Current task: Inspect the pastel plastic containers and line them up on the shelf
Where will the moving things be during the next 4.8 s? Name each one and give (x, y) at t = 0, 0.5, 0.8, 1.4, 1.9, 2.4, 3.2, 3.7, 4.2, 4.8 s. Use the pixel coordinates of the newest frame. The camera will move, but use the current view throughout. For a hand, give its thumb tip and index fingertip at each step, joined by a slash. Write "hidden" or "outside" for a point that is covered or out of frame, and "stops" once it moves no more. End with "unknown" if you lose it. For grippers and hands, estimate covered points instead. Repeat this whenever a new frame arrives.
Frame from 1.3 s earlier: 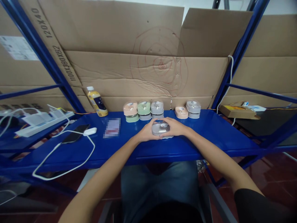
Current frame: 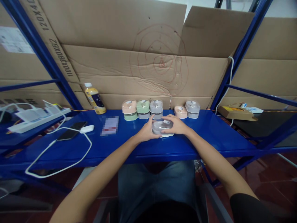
grey plastic container with clear lid: (162, 126) (162, 128) (171, 124) (167, 111) stops
grey plastic container with clear lid: (156, 106) (156, 106) (156, 106) (156, 106) (156, 106) (162, 125) (161, 126) (156, 122) (161, 125) (161, 127)
left hand: (161, 137)/(156, 115) (161, 137)/(158, 117) (157, 130)/(156, 119) (158, 130)/(158, 123) (158, 130)/(158, 124) (160, 131)/(152, 112) (160, 131)/(160, 127) (147, 118)/(146, 119) (161, 132)/(159, 122) (161, 136)/(157, 117)
right hand: (162, 133)/(160, 119) (162, 136)/(159, 120) (171, 133)/(173, 118) (161, 109)/(166, 108) (151, 109)/(159, 102) (169, 132)/(163, 117) (171, 119)/(173, 109) (176, 112)/(176, 110) (165, 130)/(163, 116) (163, 136)/(158, 119)

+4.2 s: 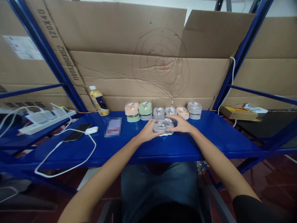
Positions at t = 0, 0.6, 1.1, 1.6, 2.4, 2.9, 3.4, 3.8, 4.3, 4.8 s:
grey plastic container with clear lid: (163, 126) (163, 128) (176, 106) (180, 106) (184, 108) stops
grey plastic container with clear lid: (159, 113) (159, 113) (159, 113) (159, 113) (157, 115) (158, 126) (161, 126) (160, 124) (162, 128) (160, 129)
left hand: (163, 133)/(161, 123) (163, 137)/(159, 118) (158, 125)/(154, 117) (159, 128)/(157, 121) (156, 125)/(155, 120) (160, 137)/(157, 117) (160, 129)/(160, 127) (157, 126)/(156, 122) (162, 139)/(157, 117) (161, 139)/(158, 117)
right hand: (167, 131)/(164, 117) (165, 138)/(160, 120) (173, 112)/(179, 101) (176, 107)/(183, 102) (155, 124)/(155, 114) (158, 135)/(157, 121) (172, 116)/(174, 112) (172, 117)/(172, 111) (161, 137)/(156, 122) (160, 138)/(155, 123)

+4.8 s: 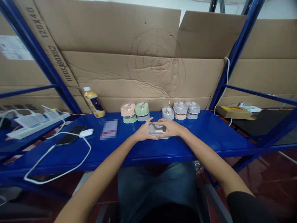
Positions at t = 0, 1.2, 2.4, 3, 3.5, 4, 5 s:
grey plastic container with clear lid: (157, 129) hidden (156, 114) stops
green plastic container with clear lid: (142, 108) (142, 108) (149, 108) (156, 129) (156, 129) (152, 125) (158, 128)
left hand: (158, 140)/(155, 118) (147, 117)/(147, 106) (152, 114)/(149, 103) (157, 138)/(155, 119) (156, 134)/(157, 129) (148, 125)/(148, 124) (159, 138)/(152, 120)

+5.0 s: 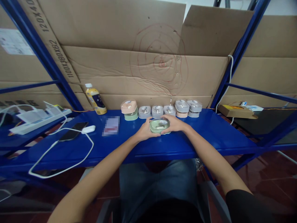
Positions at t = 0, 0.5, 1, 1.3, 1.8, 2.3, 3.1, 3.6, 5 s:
green plastic container with clear lid: (160, 126) (158, 126) (158, 127) (158, 126) (157, 126) (157, 126) (157, 126) (156, 126) (165, 102)
left hand: (161, 136)/(154, 118) (160, 137)/(155, 118) (159, 138)/(155, 118) (159, 137)/(156, 118) (159, 137)/(155, 119) (159, 136)/(154, 118) (159, 137)/(155, 118) (158, 136)/(154, 118) (143, 109)/(137, 101)
right hand: (161, 134)/(159, 118) (159, 136)/(156, 119) (159, 136)/(156, 120) (158, 136)/(155, 120) (157, 135)/(155, 119) (158, 136)/(155, 119) (158, 137)/(154, 119) (157, 136)/(154, 119) (164, 109)/(169, 98)

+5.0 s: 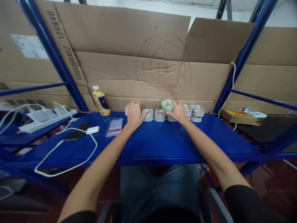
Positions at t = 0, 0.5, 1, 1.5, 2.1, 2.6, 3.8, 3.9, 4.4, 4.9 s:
green plastic container with clear lid: (168, 105) (172, 108) stops
pink plastic container with clear lid: (132, 108) (134, 108) (148, 106) (162, 130) (158, 122) (165, 130) (183, 128) (185, 128) stops
grey plastic container with clear lid: (148, 115) (148, 115) (148, 115) (148, 115) (148, 115) (148, 115) (148, 115) (148, 116) (149, 126) (158, 127)
left hand: (146, 112)/(142, 104) (140, 109)/(130, 106) (149, 112)/(144, 102) (160, 139)/(160, 119) (151, 120)/(154, 121) (162, 140)/(160, 120) (155, 121)/(151, 112) (155, 124)/(152, 115) (155, 131)/(149, 123) (160, 133)/(160, 122)
right hand: (167, 113)/(172, 102) (167, 112)/(173, 105) (163, 119)/(166, 108) (163, 136)/(161, 121) (175, 115)/(175, 112) (165, 139)/(161, 123) (181, 135)/(178, 121) (183, 134)/(180, 121) (183, 131)/(183, 119) (180, 129)/(183, 119)

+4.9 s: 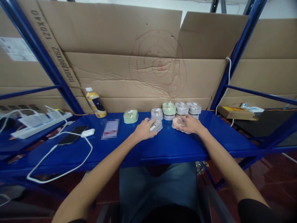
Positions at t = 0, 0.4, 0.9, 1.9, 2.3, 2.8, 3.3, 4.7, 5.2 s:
pink plastic container with clear lid: (181, 125) (181, 124) (185, 125) (185, 125) (185, 125) (185, 125) (181, 125) (168, 125) (169, 122)
grey plastic container with clear lid: (154, 126) (156, 127) (155, 128) (157, 127) (158, 128) (157, 128) (141, 124) (144, 114) (144, 114)
green plastic container with clear lid: (131, 116) (131, 116) (131, 116) (131, 116) (131, 116) (131, 116) (131, 116) (134, 110) (157, 136)
left hand: (157, 132)/(156, 121) (158, 135)/(158, 120) (157, 139)/(155, 117) (157, 132)/(157, 122) (159, 139)/(154, 117) (157, 138)/(156, 121) (148, 130)/(136, 122) (137, 118)/(128, 109) (157, 147)/(158, 126)
right hand: (177, 127)/(179, 117) (176, 126)/(180, 116) (155, 139)/(154, 121) (165, 119)/(166, 108) (159, 135)/(156, 121) (158, 135)/(154, 121) (178, 132)/(180, 119) (167, 129)/(166, 115) (159, 146)/(152, 124)

